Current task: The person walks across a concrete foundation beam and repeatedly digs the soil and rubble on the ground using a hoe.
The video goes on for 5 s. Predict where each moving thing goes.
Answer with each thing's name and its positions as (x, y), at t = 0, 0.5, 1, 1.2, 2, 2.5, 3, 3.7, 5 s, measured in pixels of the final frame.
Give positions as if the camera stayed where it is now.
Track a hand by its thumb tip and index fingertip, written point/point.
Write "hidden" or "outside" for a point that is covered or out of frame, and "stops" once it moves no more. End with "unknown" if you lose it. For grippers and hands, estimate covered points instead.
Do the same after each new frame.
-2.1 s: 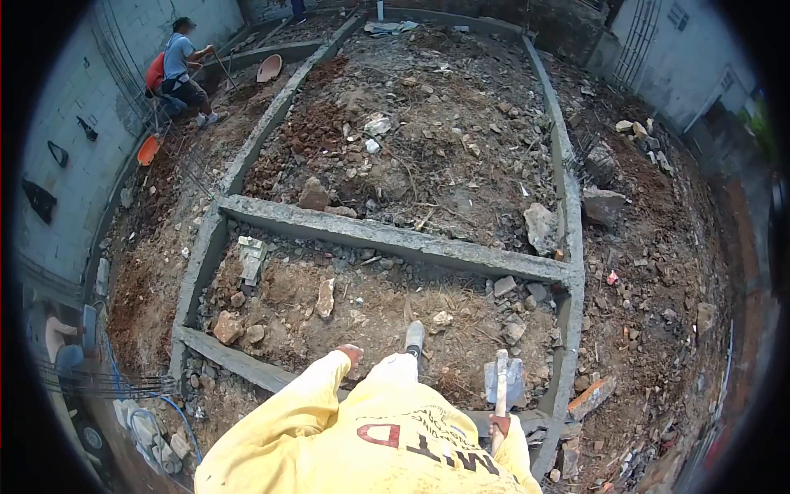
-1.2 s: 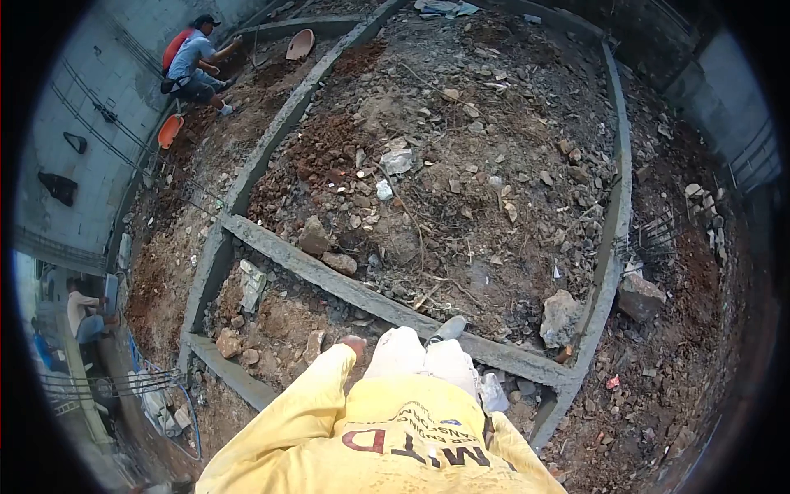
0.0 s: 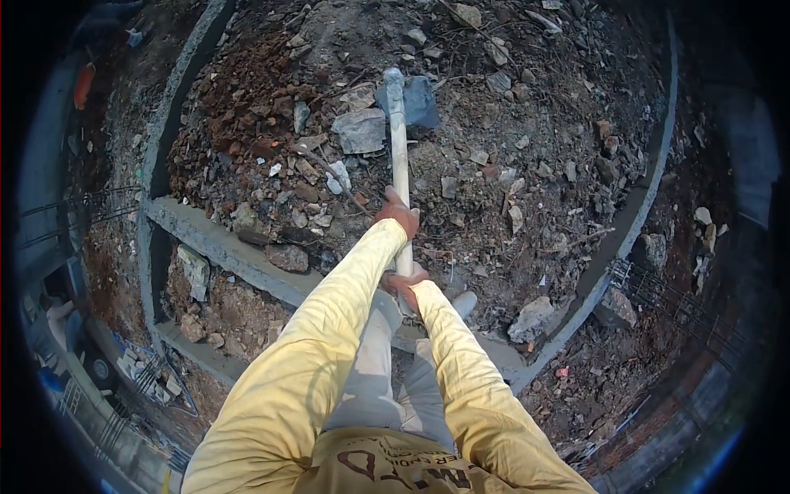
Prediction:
wooden-handled hoe: (400, 167) (439, 207) (464, 253) (450, 277) (430, 145) (487, 208) (498, 306) (484, 201) (471, 290)
left hand: (413, 213)/(384, 189) (447, 219)/(427, 210) (479, 275)/(459, 268) (464, 300)/(449, 297) (435, 164)/(416, 149) (485, 222)/(471, 210) (501, 320)/(489, 311) (492, 214)/(472, 199) (464, 296)/(450, 289)
right hand: (384, 280)/(388, 269) (448, 319)/(449, 305) (472, 363)/(476, 352) (467, 378)/(472, 370) (424, 231)/(431, 223) (477, 305)/(474, 299) (477, 379)/(478, 370) (463, 297)/(464, 286) (489, 368)/(487, 356)

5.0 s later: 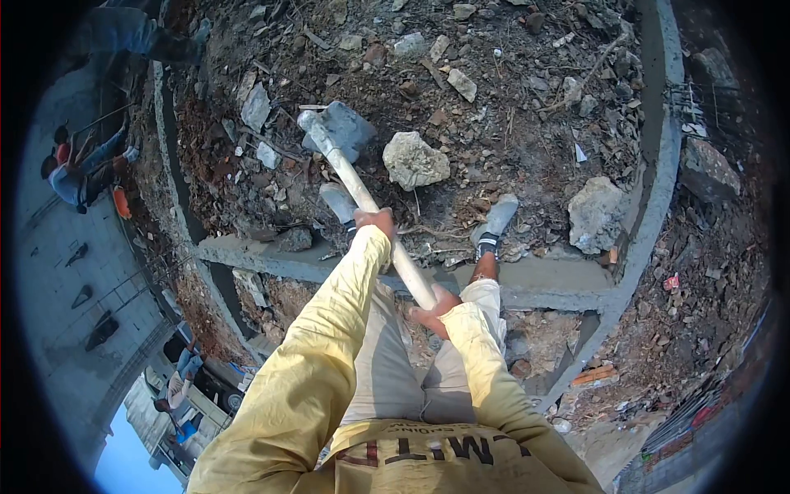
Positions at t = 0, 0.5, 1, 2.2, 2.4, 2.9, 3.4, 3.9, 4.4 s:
wooden-handled hoe: (365, 204) (443, 242) (429, 239) (405, 219) (265, 196) (289, 77) (329, 136) (426, 229) (285, 99)
rounded beige rock: (415, 161) (464, 192) (464, 195) (549, 241) stops
left hand: (386, 214)/(366, 212) (455, 249)/(454, 253) (439, 237)/(441, 240) (421, 222)/(420, 226) (305, 198)/(303, 201) (316, 93)/(291, 97) (366, 164)/(363, 163) (448, 237)/(450, 244) (318, 118)/(318, 127)
right hand: (414, 314)/(433, 294) (453, 337)/(483, 314) (418, 328)/(447, 319) (467, 348)/(475, 323) (397, 319)/(403, 290) (314, 146)/(324, 139) (374, 243)/(395, 225) (460, 344)/(485, 326) (369, 239)/(392, 226)

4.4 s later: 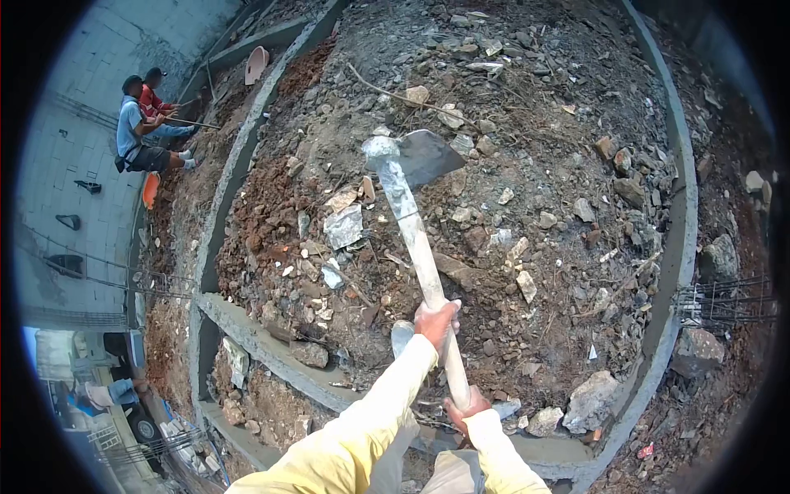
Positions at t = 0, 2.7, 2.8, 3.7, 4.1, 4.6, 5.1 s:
wooden-handled hoe: (425, 266) (421, 286) (426, 310) (457, 368) (420, 171) (452, 204) (497, 311)
left hand: (458, 303)/(451, 307) (431, 305)/(424, 300) (437, 334)/(435, 328) (472, 394)/(462, 392) (447, 187)/(420, 176) (463, 240)/(443, 225) (512, 339)/(488, 328)
right hand: (448, 404)/(465, 397) (421, 395)/(433, 385) (430, 418)/(440, 408) (452, 475)/(465, 472) (427, 291)/(442, 281) (445, 288)/(453, 290) (489, 403)/(495, 407)

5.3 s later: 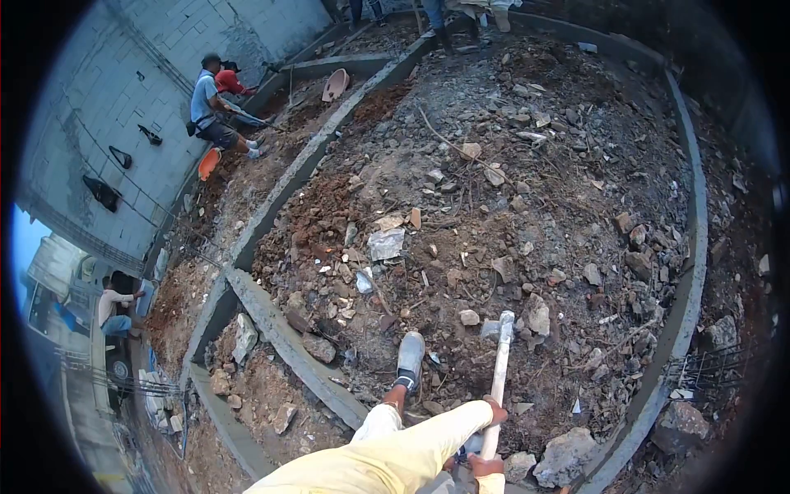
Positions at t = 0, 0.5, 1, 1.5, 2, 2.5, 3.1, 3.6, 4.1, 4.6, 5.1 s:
wooden-handled hoe: (499, 383) (509, 423) (469, 200) (437, 239) (474, 320) (482, 426) (440, 244) (408, 262) (472, 330) (500, 430) (449, 248)
left hand: (504, 414)/(487, 404) (505, 453)/(496, 458) (478, 238)/(463, 232) (439, 266)/(430, 256) (474, 361)/(468, 348) (480, 450)/(470, 446) (447, 277)/(434, 272) (414, 269)/(406, 260) (479, 340)/(468, 330) (502, 440)/(495, 429) (453, 268)/(439, 259)
right hand: (469, 450)/(479, 455) (465, 462)/(477, 463) (440, 310)/(453, 308) (410, 308)/(421, 312) (445, 414)/(454, 414) (434, 492)/(448, 492) (413, 351)/(427, 348) (386, 335)/(401, 334) (437, 415)/(443, 417) outside (417, 368)/(430, 359)

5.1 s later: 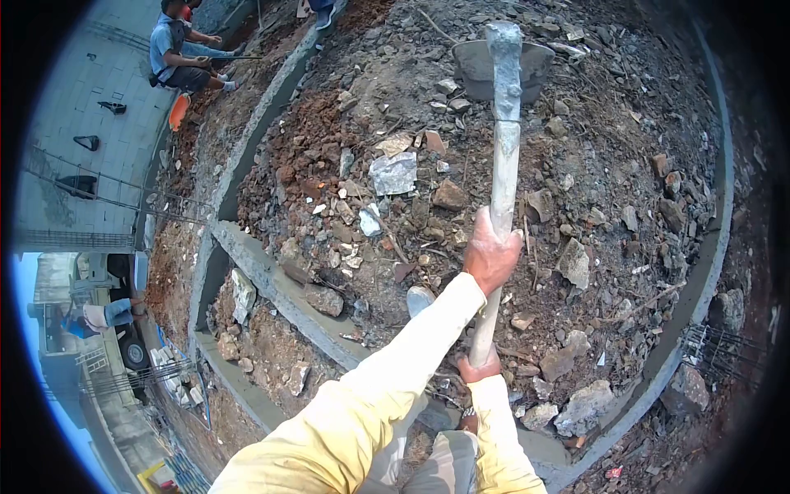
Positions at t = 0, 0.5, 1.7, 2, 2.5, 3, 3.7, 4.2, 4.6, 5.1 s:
wooden-handled hoe: (502, 198) (378, 167) (453, 379) (438, 397) (426, 241) (432, 297) (430, 383) (449, 271) (444, 355) (428, 364)
blocky brown stone: (449, 195) (449, 195) (449, 195) (449, 195) (449, 195) (449, 195) (449, 195) (449, 195) (500, 250) (505, 273)
left hand: (517, 235)/(494, 218) (389, 182)/(376, 171) (458, 381)/(445, 372) (447, 406)/(433, 398) (441, 269)/(420, 254) (437, 303)/(425, 294) (445, 409)/(430, 401) (457, 295)/(437, 282) (459, 356)/(456, 358) (449, 382)/(445, 383)
right hand: (460, 357)/(473, 342) (372, 262)/(388, 258) (441, 465)/(445, 462) (427, 488)/(428, 480) (411, 358)/(428, 350) (427, 399)/(447, 390) (442, 479)/(456, 471) (438, 367)/(453, 358) (442, 461)/(460, 448) (448, 469)/(460, 458)

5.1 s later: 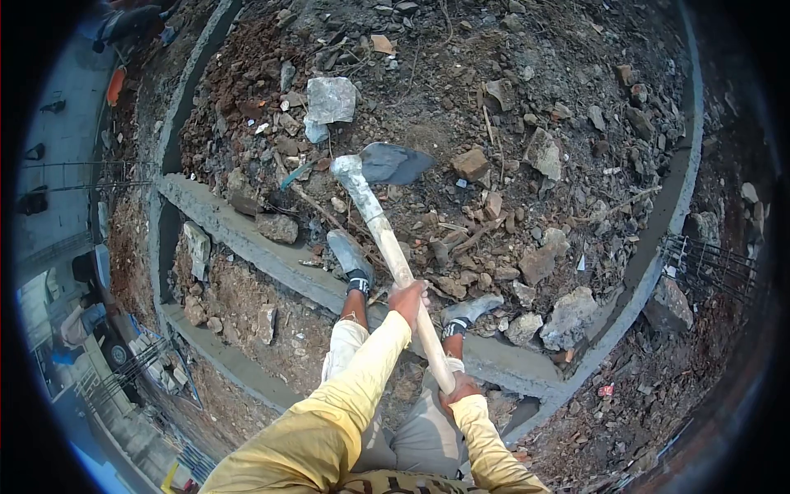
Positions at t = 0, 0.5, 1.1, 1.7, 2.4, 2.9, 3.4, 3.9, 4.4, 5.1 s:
wooden-handled hoe: (397, 266) (393, 260) (363, 189) (371, 178) (392, 279) (424, 185) (453, 284) (420, 251) (423, 272) (350, 151)
blocky brown stone: (470, 164) (470, 164) (470, 164) (470, 164) (470, 164) (470, 164) (495, 206) stops
left hand: (425, 282)/(420, 284) (415, 272)/(399, 269) (391, 223)/(381, 226) (389, 193)/(379, 190) (410, 305)/(403, 307) (441, 206)/(425, 206) (475, 314)/(466, 315) (449, 296)/(440, 298) (444, 296)/(439, 301) (388, 212)/(375, 207)
right hand: (443, 393)/(453, 377) (426, 384)/(447, 364) (409, 338)/(420, 325) (361, 302)/(382, 290) (400, 404)/(421, 392) (416, 318)/(428, 305) (468, 411)/(483, 397) (433, 389)/(448, 378) (440, 386)/(453, 373) (376, 326)/(389, 308)

